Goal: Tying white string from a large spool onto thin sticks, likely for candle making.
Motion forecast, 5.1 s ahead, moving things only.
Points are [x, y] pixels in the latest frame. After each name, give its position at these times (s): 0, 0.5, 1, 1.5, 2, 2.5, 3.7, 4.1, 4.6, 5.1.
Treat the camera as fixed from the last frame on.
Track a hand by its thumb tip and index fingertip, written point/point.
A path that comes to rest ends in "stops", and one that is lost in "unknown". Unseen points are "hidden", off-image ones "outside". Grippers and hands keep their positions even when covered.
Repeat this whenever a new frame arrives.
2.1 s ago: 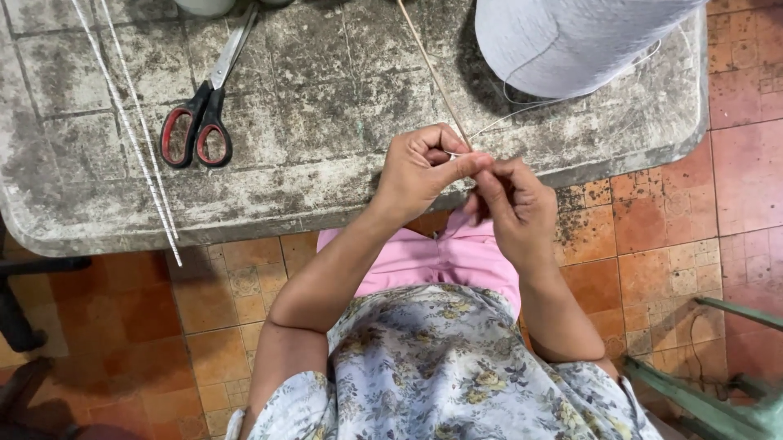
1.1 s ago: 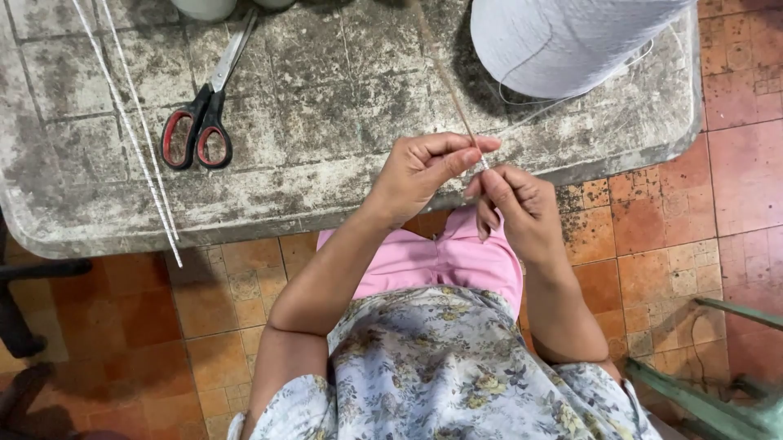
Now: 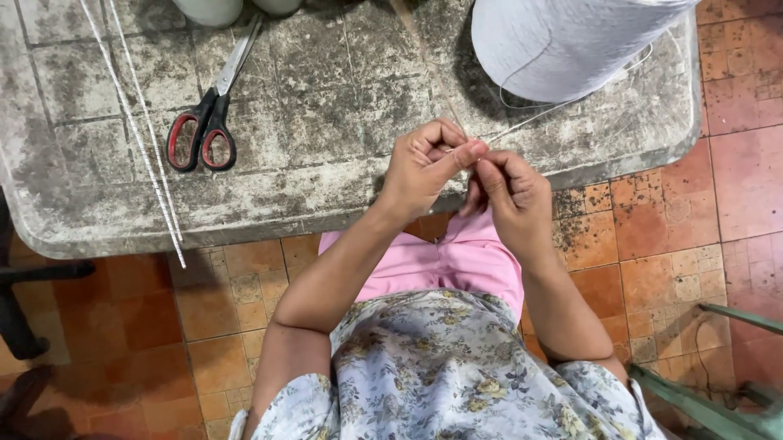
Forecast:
thin wooden stick: [453, 114] [461, 101] [442, 37] [432, 35] [429, 32] [451, 50] [445, 46] [452, 42] [446, 63] [443, 58]
white string: [502, 133] [510, 129] [459, 83] [450, 82] [415, 86] [443, 122] [455, 102] [463, 88] [462, 105] [445, 95]
left hand: [482, 146]/[470, 149] [487, 131]/[491, 122] [453, 70]/[458, 68] [442, 75]/[444, 66] [441, 89]/[439, 78] [458, 109]/[463, 107] [466, 82]/[465, 79] [459, 83]/[464, 65] [461, 97]/[459, 79] [450, 84]/[444, 76]
right hand: [483, 163]/[470, 173] [494, 147]/[476, 161] [470, 102]/[465, 106] [469, 89]/[455, 108] [431, 105]/[436, 103] [454, 123]/[446, 135] [468, 105]/[447, 119] [478, 111]/[458, 126] [475, 117]/[464, 139] [437, 118]/[456, 97]

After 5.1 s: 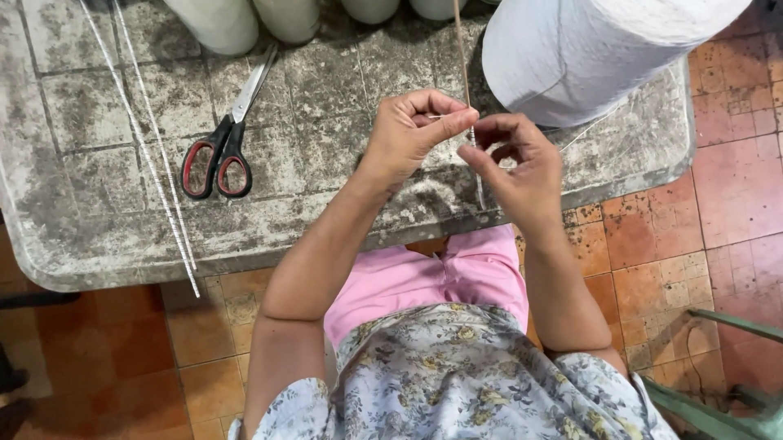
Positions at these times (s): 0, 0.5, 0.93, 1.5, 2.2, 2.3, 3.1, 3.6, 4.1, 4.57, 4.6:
thin wooden stick: [467, 93] [464, 91] [463, 88] [469, 92] [473, 91] [476, 93] [464, 91] [464, 92] [458, 92] [449, 93] [448, 93]
white string: [470, 128] [481, 125] [471, 124] [472, 136] [482, 125] [485, 126] [471, 127] stops
right hand: [461, 149]/[479, 129] [493, 132]/[479, 150] [478, 141]/[479, 138] [483, 140]/[471, 155] [492, 138]/[477, 153] [498, 136]/[481, 153] [465, 142]/[479, 125] [487, 134]/[476, 150] [482, 140]/[465, 154] [482, 152]/[472, 174] [484, 149]/[472, 172]

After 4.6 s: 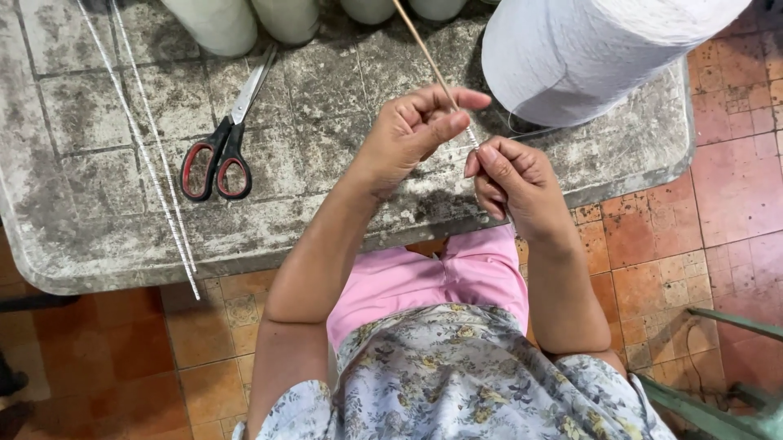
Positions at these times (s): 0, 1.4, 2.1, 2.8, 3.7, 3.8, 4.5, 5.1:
thin wooden stick: [449, 94] [464, 101] [464, 94] [461, 93] [445, 87] [439, 89] [436, 93] [460, 89]
white string: [470, 131] [476, 137] [478, 131] [511, 130] [500, 127] [503, 120] [501, 119] [495, 119]
left hand: [470, 117]/[479, 99] [480, 121]/[480, 112] [483, 123]/[497, 114] [491, 128]/[486, 126] [481, 124]/[471, 119] [478, 124]/[466, 120] [478, 121]/[465, 120] [476, 111]/[478, 107]
right hand: [485, 151]/[473, 174] [485, 142]/[476, 158] [491, 136]/[468, 160] [483, 143]/[470, 158] [480, 144]/[473, 152] [469, 144]/[479, 140] [473, 138]/[480, 142] [496, 135]/[476, 154]

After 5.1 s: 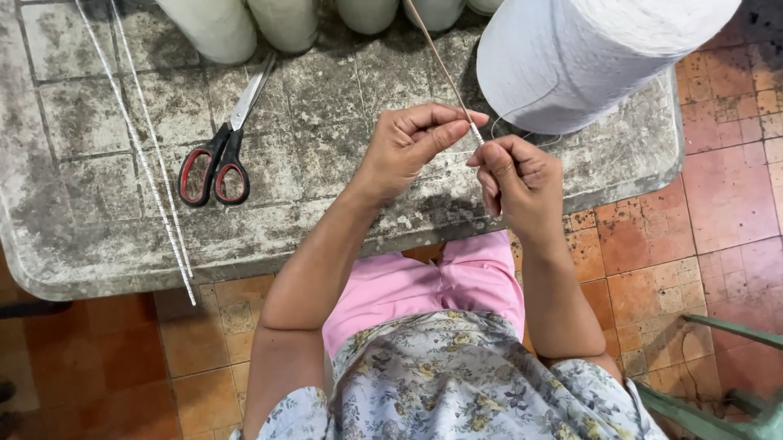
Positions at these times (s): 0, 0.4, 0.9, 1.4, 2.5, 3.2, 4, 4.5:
thin wooden stick: [459, 98] [455, 99] [462, 100] [459, 100] [463, 107] [466, 108] [443, 107] [450, 96]
white string: [493, 127] [474, 136] [489, 127] [491, 126] [494, 144] [491, 132] stops
left hand: [474, 119]/[477, 116] [471, 120]/[464, 113] [476, 129]/[481, 121] [476, 121]/[475, 117] [477, 120]/[476, 114] [479, 136]/[477, 128] [474, 137]/[463, 134] [468, 114]/[473, 107]
right hand: [493, 143]/[474, 161] [483, 142]/[478, 133] [485, 142]/[474, 154] [490, 141]/[476, 145] [492, 154]/[482, 178] [492, 147]/[476, 167] [467, 150]/[463, 154] [483, 139]/[470, 155]

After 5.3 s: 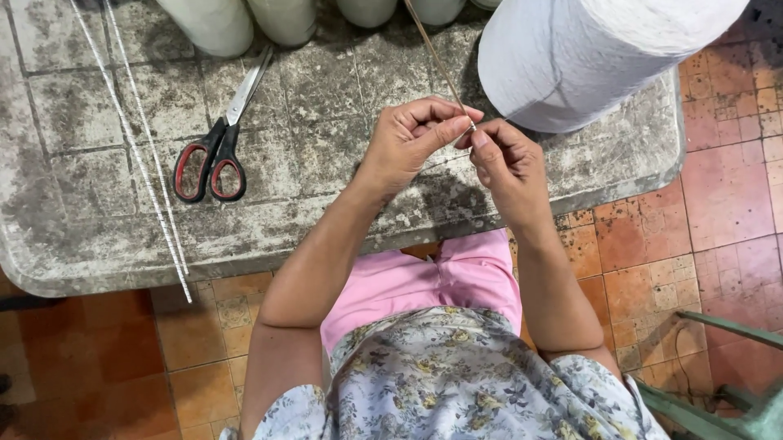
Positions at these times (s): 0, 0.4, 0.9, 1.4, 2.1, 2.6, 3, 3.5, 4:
thin wooden stick: [456, 95] [456, 97] [457, 98] [459, 101] [434, 95] [433, 96] [449, 106] [465, 138] [483, 149]
white string: [477, 127] [479, 131] [492, 131] [485, 135] [488, 131] [463, 134] [472, 140] [515, 151] [529, 152]
left hand: [475, 121]/[476, 116] [475, 124]/[476, 119] [472, 122]/[476, 118] [473, 123]/[476, 115] [465, 124]/[453, 123] [458, 117]/[450, 117] [467, 125]/[474, 131] [492, 167]/[500, 159] [527, 180]/[524, 169]
right hand: [480, 132]/[462, 144] [477, 134]/[463, 152] [479, 139]/[471, 151] [480, 144]/[461, 153] [462, 144]/[456, 149] [462, 140]/[454, 150] [472, 146]/[463, 156] [504, 183]/[493, 193] [521, 191]/[504, 208]

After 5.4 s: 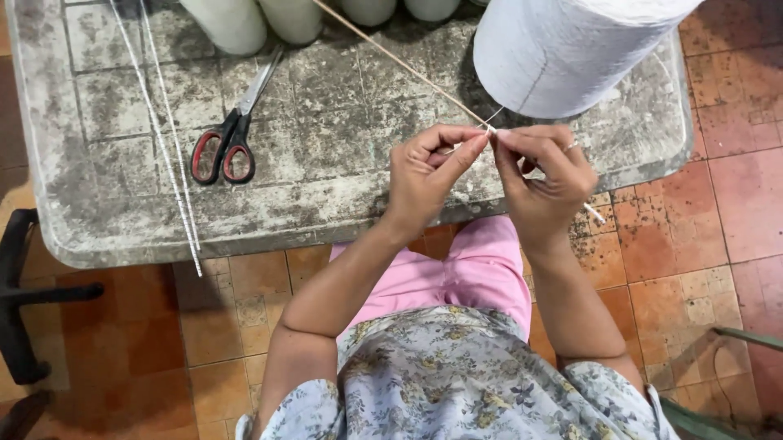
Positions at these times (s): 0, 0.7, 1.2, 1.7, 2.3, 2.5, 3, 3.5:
thin wooden stick: [462, 108] [470, 113] [452, 110] [446, 117] [446, 118] [450, 120] [445, 125] [443, 128]
left hand: [494, 141]/[489, 133] [491, 139]/[493, 135] [472, 125]/[467, 127] [481, 138]/[486, 132] [480, 137]/[479, 133] [475, 136]/[481, 136] [480, 143]/[478, 111] [469, 146]/[470, 115]
right hand: [495, 132]/[498, 136] [500, 145]/[494, 154] [473, 139]/[484, 128] [487, 149]/[482, 158] [481, 151]/[479, 151] [487, 149]/[475, 163] [485, 154]/[473, 167] [487, 156]/[479, 183]

